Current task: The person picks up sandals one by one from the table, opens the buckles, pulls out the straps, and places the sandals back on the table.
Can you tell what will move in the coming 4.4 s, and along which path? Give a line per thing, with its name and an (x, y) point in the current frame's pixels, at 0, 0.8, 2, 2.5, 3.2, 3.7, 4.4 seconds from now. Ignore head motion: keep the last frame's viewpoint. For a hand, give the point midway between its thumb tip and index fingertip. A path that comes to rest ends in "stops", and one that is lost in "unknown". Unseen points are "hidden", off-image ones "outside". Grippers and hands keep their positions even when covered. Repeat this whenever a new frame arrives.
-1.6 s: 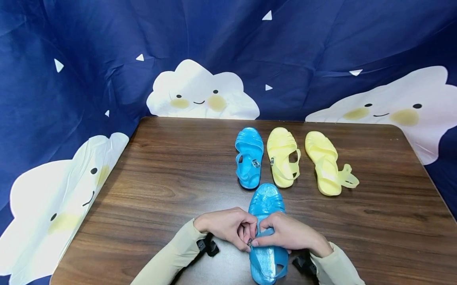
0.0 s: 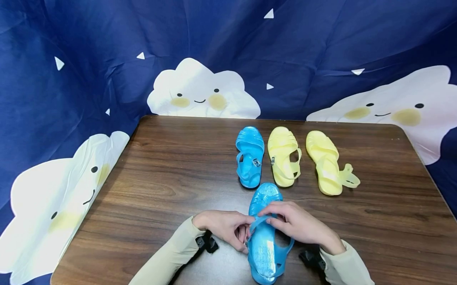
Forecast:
blue jelly sandal: (267, 232) (267, 233) (267, 232) (267, 233) (266, 224) (252, 201) (219, 162)
left hand: (252, 244) (255, 240) (254, 222) (257, 222) (257, 214) (242, 194) (214, 157)
right hand: (268, 217) (263, 236) (289, 232) (281, 232) (281, 224) (269, 200) (233, 171)

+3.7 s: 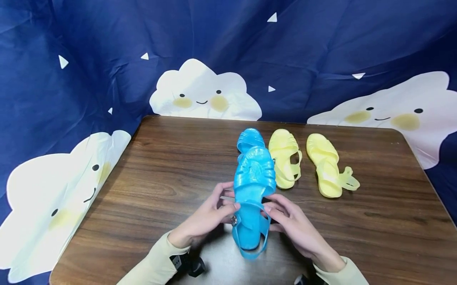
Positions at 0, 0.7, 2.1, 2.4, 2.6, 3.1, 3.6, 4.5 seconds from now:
blue jelly sandal: (253, 201) (221, 163) (214, 156) (214, 159) (215, 158) (215, 158) (218, 152) (217, 153)
left hand: (243, 194) (216, 157) (208, 153) (207, 155) (207, 155) (209, 157) stops
right hand: (270, 201) (234, 172) (223, 170) (222, 170) (224, 170) (220, 178) (221, 175) (223, 174)

